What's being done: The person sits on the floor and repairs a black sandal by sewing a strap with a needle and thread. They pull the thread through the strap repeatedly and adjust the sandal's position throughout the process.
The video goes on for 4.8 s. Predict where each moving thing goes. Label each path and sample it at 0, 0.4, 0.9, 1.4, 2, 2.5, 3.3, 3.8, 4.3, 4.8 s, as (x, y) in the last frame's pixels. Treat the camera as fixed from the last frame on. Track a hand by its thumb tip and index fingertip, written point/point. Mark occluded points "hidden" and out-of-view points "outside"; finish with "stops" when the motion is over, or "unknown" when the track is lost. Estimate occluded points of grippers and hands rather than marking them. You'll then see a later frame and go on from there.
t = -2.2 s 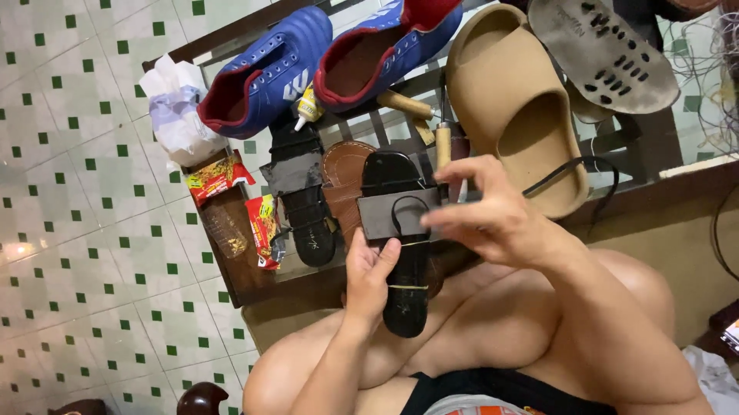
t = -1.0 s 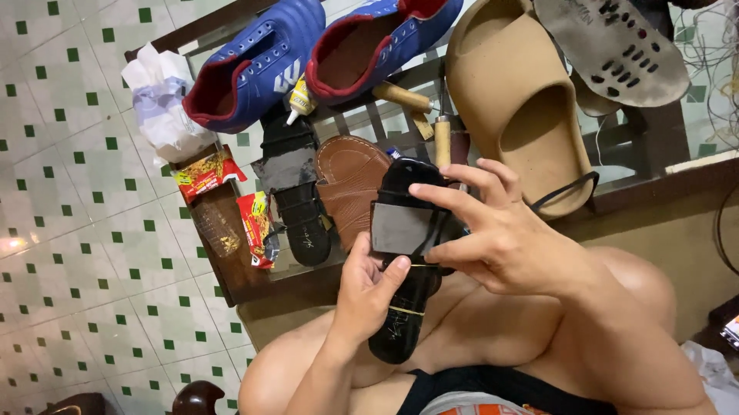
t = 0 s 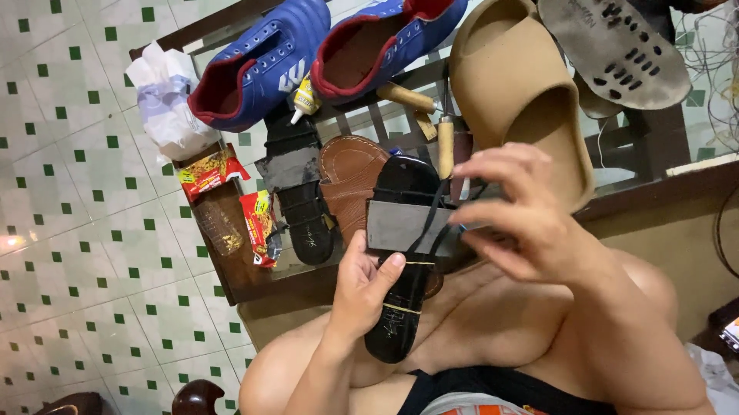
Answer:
black sandal with grey strap: (402, 252) (400, 252) (401, 251) (399, 250) (402, 251) (401, 250) (414, 243) (412, 241) (395, 231) (392, 232)
long black lace: (462, 205) (462, 165) (479, 202) (459, 234) (473, 194) (514, 158) (511, 168) (496, 167) (477, 220) (470, 223)
left hand: (400, 260)/(397, 238) (400, 260)/(394, 241) (400, 260)/(395, 243) (398, 257)/(392, 240) (402, 260)/(396, 241) (401, 259)/(393, 242) (421, 275)/(403, 235) (419, 271)/(401, 235) (400, 260)/(380, 225) (395, 257)/(374, 222)
right hand: (470, 239)/(457, 225) (441, 254)/(442, 252) (510, 185)/(507, 185) (444, 253)/(437, 249) (504, 187)/(495, 179) (436, 245)/(433, 243) (434, 227)/(429, 226) (463, 206)/(444, 192) (420, 321)/(431, 300) (448, 332)/(419, 311)

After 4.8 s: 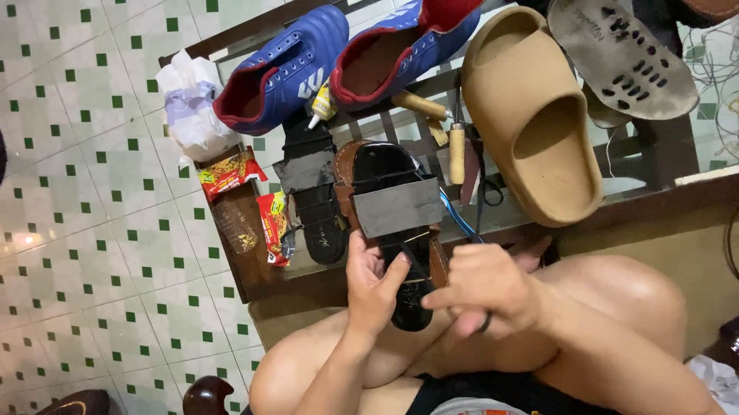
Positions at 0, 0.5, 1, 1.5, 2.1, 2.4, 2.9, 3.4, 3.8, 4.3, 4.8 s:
long black lace: (479, 225) (468, 290) (472, 336) (446, 278) (489, 193) stops
left hand: (403, 259)/(383, 225) (408, 257)/(387, 226) (396, 255)/(383, 224) (395, 257)/(374, 225) (412, 264)/(384, 235) (416, 266)/(388, 237) (418, 266)/(392, 233) (425, 250)/(385, 229) (426, 247)/(394, 233) (431, 255)/(403, 239) (420, 252)/(406, 231)
right hand: (457, 329)/(428, 310) (524, 286)/(490, 323) (437, 353)/(471, 334) (542, 271)/(476, 260) (428, 247)/(420, 241) (433, 252)/(421, 241) (431, 248)/(430, 242) (423, 257)/(424, 250) (429, 256)/(424, 253) (439, 257)/(447, 256) (431, 252)/(436, 255)

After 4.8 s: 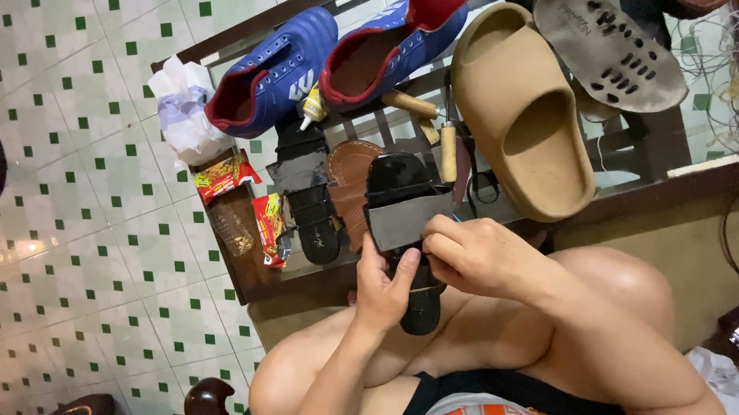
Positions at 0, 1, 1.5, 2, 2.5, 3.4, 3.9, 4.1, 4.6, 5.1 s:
black sandal with grey strap: (408, 242) (403, 246) (406, 247) (389, 240) (391, 234) (395, 235) (395, 235) (392, 235) (395, 236) (401, 238)
long black lace: (485, 194) (481, 181) (479, 204) (584, 171) (576, 134) (551, 136) stops
left hand: (418, 252)/(405, 230) (411, 254)/(397, 242) (407, 255)/(397, 237) (390, 246)/(377, 237) (396, 248)/(379, 219) (413, 258)/(375, 212) (406, 256)/(377, 215) (405, 258)/(375, 216) (411, 256)/(381, 216) (415, 263)/(388, 226)
right hand: (430, 251)/(434, 254) (441, 215)/(438, 212) (514, 137)/(522, 141) (721, 76)/outside (448, 235)/(428, 191) (417, 241)/(422, 240) (415, 253)/(417, 253) (412, 256)/(414, 255) (411, 274)/(417, 269) (419, 242)/(426, 245)

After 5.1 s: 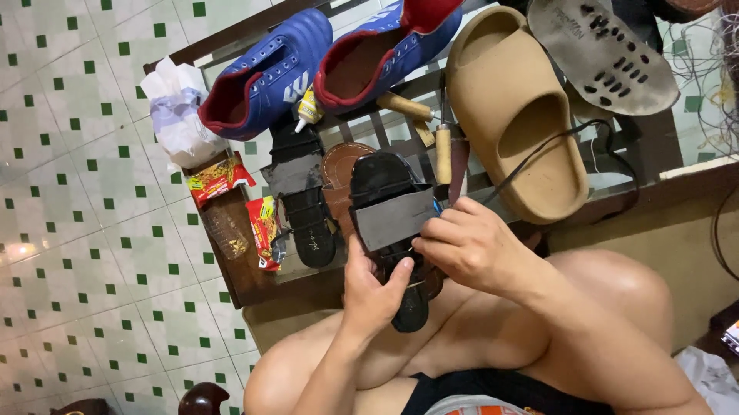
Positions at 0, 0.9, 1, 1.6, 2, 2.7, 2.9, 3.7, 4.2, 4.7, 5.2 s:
long black lace: (550, 139) (546, 140) (546, 139) (545, 139) (549, 138) (546, 139) (548, 140) (549, 140) (551, 149) (554, 158) (554, 156)
left hand: (410, 265)/(383, 228) (409, 257)/(381, 227) (409, 256)/(381, 227) (415, 253)/(376, 221) (415, 257)/(389, 238) (423, 259)/(399, 226) (415, 256)/(392, 226) (406, 253)/(387, 228) (407, 253)/(383, 225) (419, 253)/(398, 227) (415, 254)/(393, 230)
right hand: (413, 245)/(421, 247) (415, 254)/(419, 249) (414, 254)/(416, 248) (417, 259)/(416, 249) (431, 261)/(422, 255) (426, 255)/(433, 254) (420, 244)/(436, 252) (430, 238)/(424, 225) (414, 251)/(418, 254) (418, 249)/(416, 223) (430, 225)/(438, 232)

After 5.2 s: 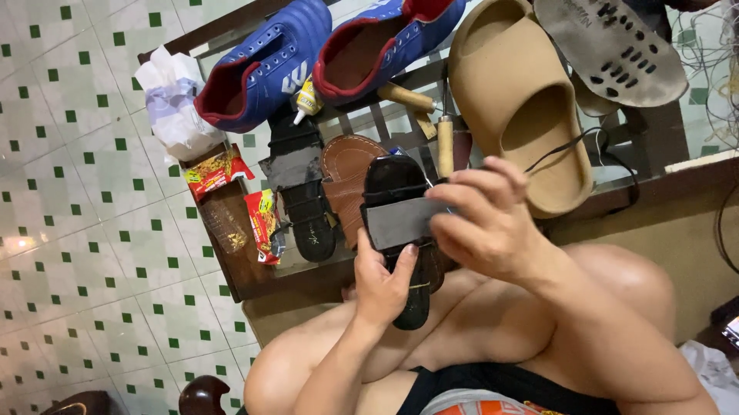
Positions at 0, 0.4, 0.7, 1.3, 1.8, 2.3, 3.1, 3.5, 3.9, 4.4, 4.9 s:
long black lace: (558, 149) (557, 145) (563, 166) (560, 186) (419, 245) (439, 220) (389, 201) (397, 192) (463, 188) (511, 159) (519, 156)
right hand: (430, 220)/(439, 227) (434, 245)/(425, 231) (431, 224)/(432, 229) (432, 218)/(433, 216) (423, 221)/(432, 221) (430, 236)/(423, 182) (428, 240)/(423, 241) (440, 212)/(445, 218) (499, 195)/(479, 193) (428, 226)/(432, 228) (517, 154)/(504, 141)

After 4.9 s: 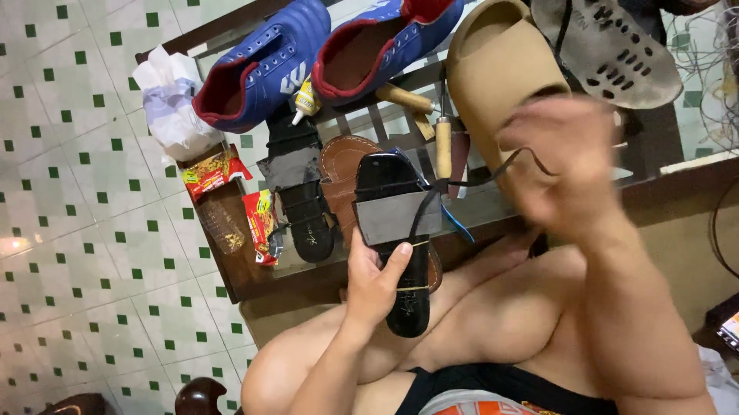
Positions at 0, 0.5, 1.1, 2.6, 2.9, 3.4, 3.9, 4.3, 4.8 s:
long black lace: (517, 153) (544, 165) (542, 166) (541, 176) stops
left hand: (405, 250)/(389, 216) (418, 259)/(393, 217) (418, 255)/(388, 217) (414, 257)/(373, 216) (419, 262)/(374, 217) (417, 268)/(383, 222) stops
right hand: (515, 152)/(502, 138) (429, 221)/(426, 218) (449, 218)/(425, 220) (422, 262)/(419, 259) (423, 245)/(420, 245) (418, 236)/(434, 241) (419, 244)/(422, 239) (421, 248)/(421, 247) (412, 246)/(425, 233)

